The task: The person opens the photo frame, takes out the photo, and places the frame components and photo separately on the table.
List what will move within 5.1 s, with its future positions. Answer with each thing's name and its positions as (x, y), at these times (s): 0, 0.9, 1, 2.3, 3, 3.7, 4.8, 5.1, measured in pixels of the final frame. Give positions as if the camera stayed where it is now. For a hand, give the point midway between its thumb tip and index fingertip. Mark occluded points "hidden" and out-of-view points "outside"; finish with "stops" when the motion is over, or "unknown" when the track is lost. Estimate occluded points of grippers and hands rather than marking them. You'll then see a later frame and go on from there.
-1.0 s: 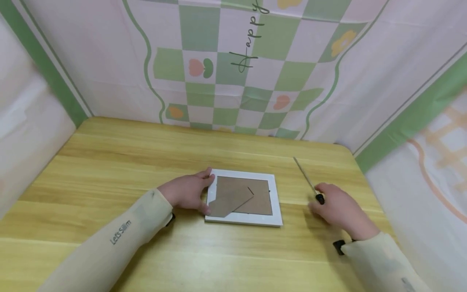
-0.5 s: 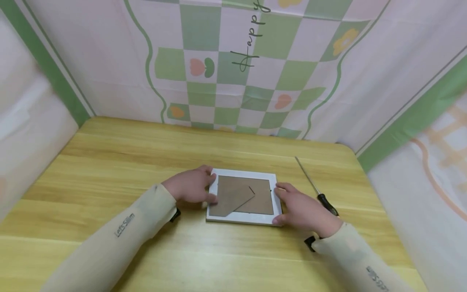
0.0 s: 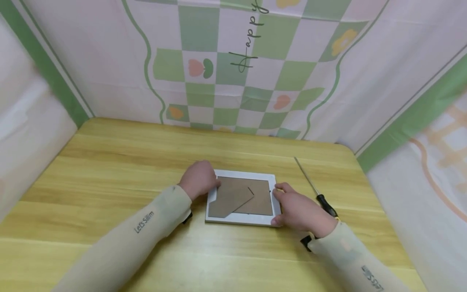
left hand: (222, 185) (221, 185) (221, 186) (220, 201) (221, 218) (229, 193) stops
right hand: (281, 206) (281, 206) (281, 206) (278, 213) (274, 188) stops

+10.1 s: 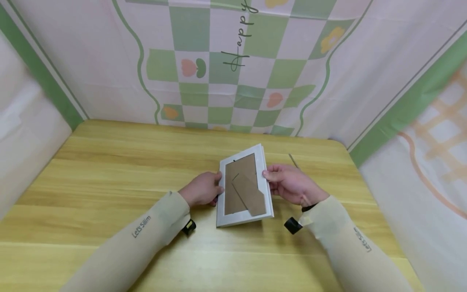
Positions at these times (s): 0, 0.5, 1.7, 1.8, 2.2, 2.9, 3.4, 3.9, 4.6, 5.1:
white picture frame: (244, 186) (242, 185) (237, 182) (236, 182) (232, 181) (227, 180) (226, 180) (228, 180) (226, 179) (220, 179)
brown backing board with stand: (242, 185) (241, 185) (233, 174) (232, 173) (227, 172) (222, 170) (222, 169) (223, 169) (222, 168) hidden
left hand: (233, 188) (247, 181) (255, 193) (254, 193) (248, 192) (242, 188) (240, 188) (243, 190) (239, 191) (234, 189)
right hand: (271, 175) (267, 174) (255, 169) (254, 169) (246, 170) (235, 168) (234, 168) (237, 168) (253, 171) (247, 173)

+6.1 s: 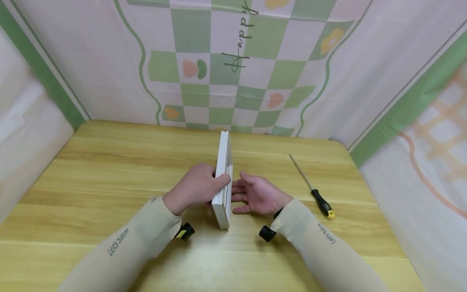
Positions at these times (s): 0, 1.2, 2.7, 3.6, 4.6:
photo print of a potted plant: hidden (222, 178) (221, 185) stops
left hand: (234, 185) (226, 177) (212, 185) (213, 191) (212, 196)
right hand: (243, 180) (244, 179) (257, 180) (259, 179) unknown

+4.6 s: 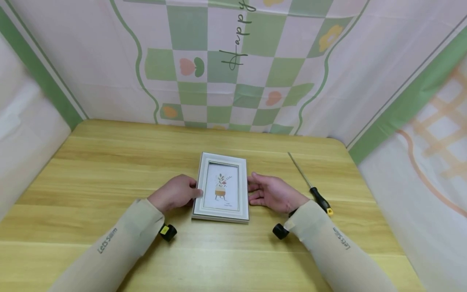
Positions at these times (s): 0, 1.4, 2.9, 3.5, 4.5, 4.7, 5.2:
white picture frame: (221, 187) (220, 187) (220, 184) (220, 183) (187, 159) (175, 154) (156, 148)
left hand: (210, 195) (207, 186) (208, 184) (207, 184) (174, 165) (161, 161) (140, 153)

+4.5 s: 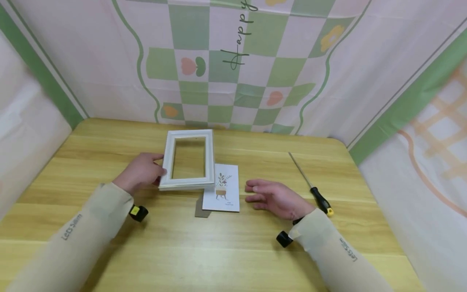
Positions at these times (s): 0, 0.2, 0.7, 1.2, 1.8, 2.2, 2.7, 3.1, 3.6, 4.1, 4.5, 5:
white picture frame: (188, 159) (176, 154) (157, 147) (153, 144) stops
brown backing board with stand: (202, 208) (202, 208) (202, 208) (202, 208) (202, 208) (202, 208) (202, 208) (202, 208) (206, 215) (203, 219) stops
left hand: (175, 164) (162, 160) (141, 152) (136, 149) (140, 150) (150, 148) (194, 171) (211, 186) (217, 192) stops

